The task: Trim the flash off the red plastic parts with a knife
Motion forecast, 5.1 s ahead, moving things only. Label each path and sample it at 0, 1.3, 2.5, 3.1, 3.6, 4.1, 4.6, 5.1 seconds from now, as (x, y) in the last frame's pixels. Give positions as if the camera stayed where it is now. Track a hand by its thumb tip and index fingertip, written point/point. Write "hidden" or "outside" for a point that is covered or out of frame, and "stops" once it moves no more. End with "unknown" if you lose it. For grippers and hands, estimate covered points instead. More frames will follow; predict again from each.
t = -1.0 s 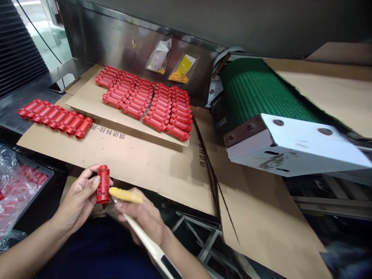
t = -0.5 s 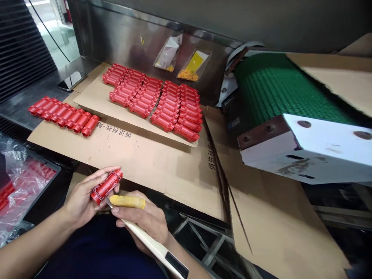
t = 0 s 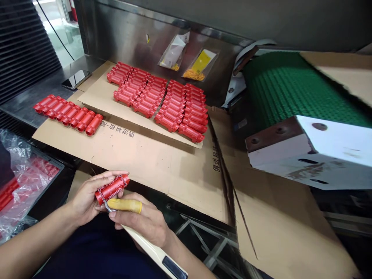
cream-handled utility knife: (149, 247) (151, 233) (150, 227) (149, 231) (151, 229) (153, 187) (160, 235) (156, 236)
red plastic tube part: (112, 189) (105, 179) (111, 185) (110, 186) (111, 186) (112, 193) stops
left hand: (116, 177)/(123, 172) (106, 178)/(97, 172) (115, 187)/(109, 185) (115, 188)/(109, 186) (115, 188)/(109, 184) (105, 178)/(121, 177) (113, 188)/(114, 179) (114, 191)/(116, 181)
right hand: (113, 221)/(107, 213) (127, 203)/(122, 195) (123, 199)/(118, 193) (123, 200)/(118, 196) (125, 200)/(121, 194) (127, 184)/(129, 193) (129, 203)/(125, 193) (125, 204)/(120, 195)

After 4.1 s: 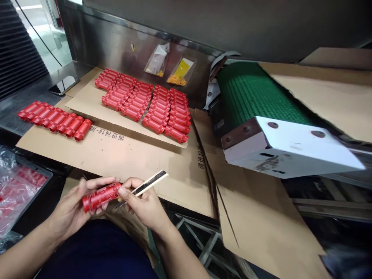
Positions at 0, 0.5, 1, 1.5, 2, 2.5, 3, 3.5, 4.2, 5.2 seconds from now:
cream-handled utility knife: (142, 188) (146, 234) (143, 235) (145, 238) (146, 236) (127, 246) (159, 209) (165, 211) (152, 231) (152, 240)
red plastic tube part: (102, 197) (104, 193) (104, 195) (103, 193) (104, 196) (98, 194) (104, 200) (102, 205) (99, 190) (94, 191)
left hand: (93, 182)/(111, 180) (101, 191)/(104, 183) (103, 195)/(106, 184) (105, 193)/(104, 184) (104, 197)/(104, 186) (105, 193)/(100, 187) (93, 186)/(103, 183) (96, 184)/(107, 179) (106, 195)/(104, 184) (99, 196)/(97, 184)
right hand: (116, 187)/(119, 196) (118, 206)/(112, 196) (114, 207)/(108, 198) (119, 206)/(111, 198) (117, 208)/(110, 199) (109, 207)/(102, 201) (137, 202)/(130, 196) (154, 228)/(144, 230) (125, 204)/(119, 194) (120, 213)/(118, 204)

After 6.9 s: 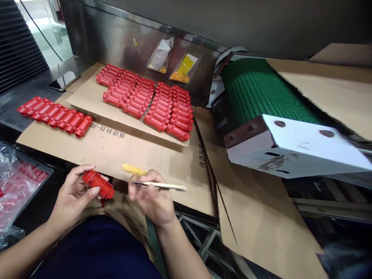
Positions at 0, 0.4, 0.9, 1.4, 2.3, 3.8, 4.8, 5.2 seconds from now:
cream-handled utility knife: (159, 185) (147, 223) (147, 223) (145, 236) (157, 232) (145, 223) (144, 223) (163, 207)
red plastic tube part: (99, 184) (98, 186) (97, 187) (99, 189) (101, 190) (107, 195) (106, 194) (96, 132)
left hand: (99, 189)/(95, 170) (94, 183)/(92, 168) (93, 184)/(91, 169) (97, 184)/(96, 171) (97, 183)/(98, 169) (106, 192)/(105, 179) (105, 192)/(105, 179) (100, 139)/(101, 132)
right hand: (142, 182)/(132, 180) (118, 204)/(111, 196) (117, 203)/(112, 197) (116, 207)/(109, 200) (124, 213)/(118, 204) (117, 200)/(112, 189) (115, 200)/(111, 188) (139, 183)/(136, 177)

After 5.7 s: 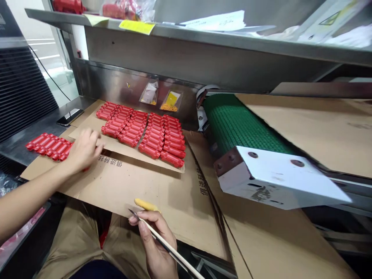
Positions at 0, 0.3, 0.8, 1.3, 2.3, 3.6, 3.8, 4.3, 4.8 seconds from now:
cream-handled utility knife: (167, 246) (167, 247) (166, 225) (160, 239) outside outside outside outside outside
red plastic tube part: (103, 115) (106, 116) (102, 203) (114, 223) (97, 218) (100, 230) (100, 229) (100, 230) (100, 225)
left hand: (102, 139)/(101, 137) (111, 114)/(109, 113) (100, 195)/(106, 189) (103, 209)/(99, 224) (96, 209)/(98, 195) (103, 215)/(113, 210) (104, 215)/(113, 210) (105, 214)/(114, 209) (105, 210)/(114, 206)
right hand: (141, 220)/(137, 217) (144, 223)/(137, 221) (133, 211)/(130, 212) (128, 224)/(128, 236) (114, 261)/(109, 245) (98, 273)/(92, 257) (98, 274)/(90, 260) (102, 273)/(91, 262) outside/(83, 264)

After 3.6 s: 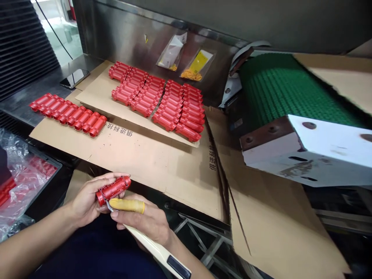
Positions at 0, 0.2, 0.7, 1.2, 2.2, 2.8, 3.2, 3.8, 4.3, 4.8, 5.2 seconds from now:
cream-handled utility knife: (152, 246) (150, 245) (152, 245) (140, 260) (154, 238) (155, 239) (160, 239) (156, 228) (149, 232) stops
red plastic tube part: (113, 190) (114, 190) (114, 190) (114, 186) (108, 180) (106, 181) (112, 181) (110, 180) (111, 184) stops
left hand: (116, 179)/(124, 175) (117, 179)/(125, 175) (118, 177)/(126, 175) (118, 174)/(125, 171) (109, 181)/(99, 172) (106, 181)/(95, 173) (111, 173)/(105, 166) (107, 182)/(102, 173) (115, 188)/(111, 183) stops
right hand: (115, 222)/(111, 210) (115, 223)/(108, 212) (119, 223)/(110, 215) (112, 233)/(102, 215) (130, 204)/(126, 195) (130, 205)/(127, 196) (130, 202)/(126, 198) (146, 230)/(135, 228) (122, 198)/(117, 190) stops

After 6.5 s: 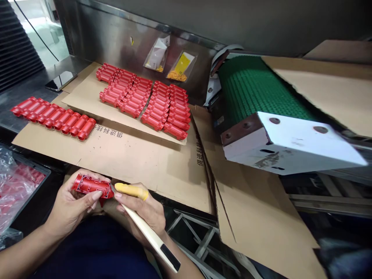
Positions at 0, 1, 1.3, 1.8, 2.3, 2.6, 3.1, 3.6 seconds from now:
cream-handled utility knife: (148, 233) (154, 231) (145, 241) (143, 238) (153, 226) (158, 223) (161, 213) (178, 206)
red plastic tube part: (93, 187) (94, 187) (92, 194) (95, 188) (104, 194) (104, 194) (96, 126) (96, 130)
left hand: (101, 189)/(97, 179) (103, 190)/(96, 181) (104, 196)/(97, 186) (103, 193)/(97, 183) (103, 194)/(104, 173) (102, 186)/(105, 167) (103, 133)/(97, 130) (115, 74)/(112, 73)
right hand: (119, 205)/(115, 196) (121, 222)/(115, 217) (120, 204)/(114, 195) (128, 198)/(122, 192) (122, 200)/(117, 193) (129, 194)/(124, 188) (138, 191)/(136, 186) (163, 188)/(154, 187)

